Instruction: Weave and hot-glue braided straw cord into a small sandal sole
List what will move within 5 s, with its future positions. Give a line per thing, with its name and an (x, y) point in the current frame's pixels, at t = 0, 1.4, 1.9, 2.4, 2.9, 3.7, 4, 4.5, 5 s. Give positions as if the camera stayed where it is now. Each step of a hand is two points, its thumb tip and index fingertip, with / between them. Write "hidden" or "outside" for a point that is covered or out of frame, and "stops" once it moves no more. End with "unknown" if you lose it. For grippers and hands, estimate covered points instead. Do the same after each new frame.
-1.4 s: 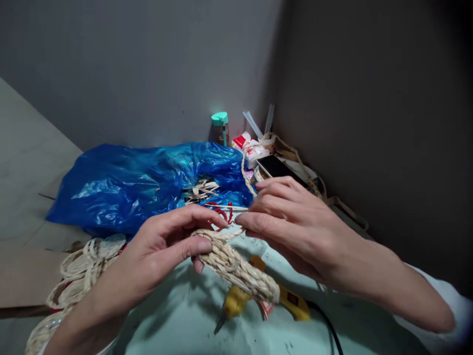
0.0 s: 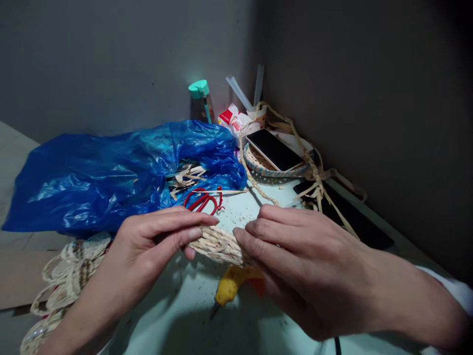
braided straw sandal sole: (225, 248) (230, 239) (232, 238) (237, 235) (234, 235) (224, 194) (224, 208) (210, 246) (213, 243)
left hand: (205, 228)/(217, 225) (221, 244)/(230, 214) (223, 241)/(236, 224) (223, 241)/(232, 225) (220, 238)/(229, 228) (126, 179)/(112, 156) (118, 181)/(119, 168) (206, 243)/(207, 213) (223, 238)/(231, 236)
right hand: (260, 262)/(241, 255) (243, 248)/(245, 238) (241, 246)/(244, 239) (239, 244)/(239, 226) (244, 242)/(240, 227) (263, 209)/(260, 191) (286, 208)/(286, 199) (255, 242)/(240, 226) (252, 244)/(236, 222)

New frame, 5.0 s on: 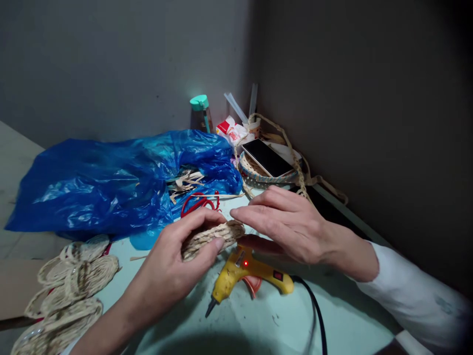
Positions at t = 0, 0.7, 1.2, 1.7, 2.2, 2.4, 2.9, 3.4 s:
braided straw sandal sole: (213, 237) (217, 243) (219, 247) (221, 245) (225, 241) (228, 235) (231, 233) (232, 230)
left hand: (221, 234)/(229, 232) (219, 236)/(224, 232) (221, 242)/(228, 243) (222, 242)/(229, 237) (223, 233)/(232, 229) (231, 241)/(234, 222) (230, 240)/(235, 221) (226, 234)/(234, 222)
right hand: (247, 238)/(233, 217) (243, 247)/(232, 225) (240, 263)/(234, 236) (243, 257)/(233, 236) (242, 246)/(234, 228) (242, 241)/(239, 226) (243, 239)/(240, 225) (238, 240)/(235, 217)

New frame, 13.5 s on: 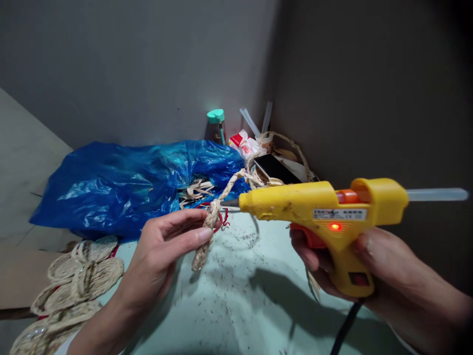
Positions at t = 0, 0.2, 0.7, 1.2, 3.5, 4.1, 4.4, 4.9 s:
braided straw sandal sole: (205, 240) (205, 239) (204, 240) (203, 240) (194, 232) (153, 220) (197, 243) (219, 246)
yellow hot glue gun: (333, 219) (333, 228) (325, 236) (323, 248) (326, 213) (234, 283) (245, 289) (245, 289)
loose braided straw cord: (236, 177) (234, 176) (233, 176) (233, 177) (225, 168) (208, 163) (251, 205) (249, 239)
left hand: (216, 225)/(215, 213) (214, 226)/(212, 215) (215, 227)/(213, 218) (216, 225)/(212, 217) (202, 219)/(201, 210) (144, 231)/(140, 211) (173, 248)/(186, 238) (189, 244)/(206, 235)
right hand: (324, 231)/(300, 246) (350, 247)/(298, 246) (336, 253)/(289, 245) (320, 257)/(275, 239) (345, 225)/(292, 258) (238, 280)/(261, 314) (294, 251)/(286, 233) (278, 248)/(262, 232)

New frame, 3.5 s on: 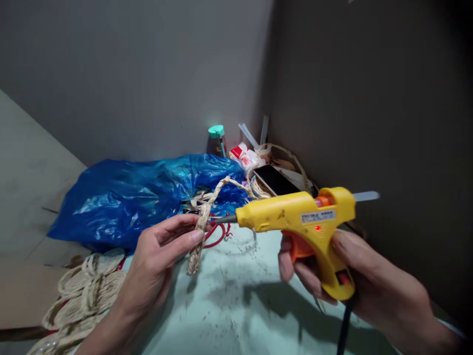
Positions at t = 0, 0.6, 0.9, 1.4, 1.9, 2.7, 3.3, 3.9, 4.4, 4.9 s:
braided straw sandal sole: (198, 243) (163, 231) (201, 251) (221, 254) (221, 250) (214, 244) (213, 250) (226, 251) (233, 239) (234, 236)
yellow hot glue gun: (310, 222) (238, 294) (266, 326) stops
loose braided straw cord: (225, 181) (204, 181) (246, 218) (247, 245) (253, 243) (241, 244) (239, 243) (331, 260) (340, 249) (333, 248)
left hand: (206, 230)/(204, 221) (155, 241)/(154, 224) (179, 257)/(191, 246) (194, 253)/(209, 244) (199, 259)/(213, 238) (212, 248)/(219, 236) (214, 253)/(218, 238) (228, 251)/(225, 245) (239, 242)/(233, 236) (240, 240)/(233, 233)
right hand: (329, 232)/(288, 265) (242, 291)/(266, 327) (287, 257)/(279, 241) (272, 255)/(258, 240) (272, 253)/(266, 257) (246, 268)/(241, 257) (251, 258)/(247, 273) (254, 258)/(249, 265) (256, 262)/(244, 246) (254, 266)/(240, 244)

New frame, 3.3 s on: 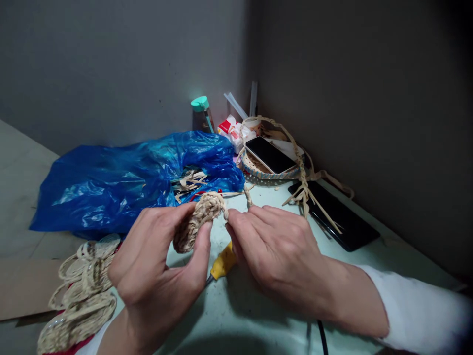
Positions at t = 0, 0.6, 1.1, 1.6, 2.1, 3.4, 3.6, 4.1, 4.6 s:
braided straw sandal sole: (198, 221) (212, 221) (221, 210) (222, 207) (223, 207) (223, 219) (226, 223) (240, 199) (217, 186)
loose braided straw cord: (225, 212) (316, 216) (326, 206) (320, 206) (323, 208) (349, 178) (349, 178) (349, 178) (259, 210)
left hand: (200, 224)/(201, 208) (215, 221)/(210, 215) (226, 212)/(219, 207) (228, 210)/(220, 204) (230, 211)/(225, 206) (220, 220)/(229, 212) (222, 220)/(228, 216) (206, 201)/(198, 190) (226, 208)/(217, 198)
right hand: (237, 224)/(235, 239) (241, 224)/(237, 232) (245, 229)/(233, 216) (244, 233)/(229, 215) (241, 236)/(227, 211) (250, 219)/(229, 196) (255, 218)/(232, 199) (259, 203)/(243, 199) (255, 221)/(244, 176)

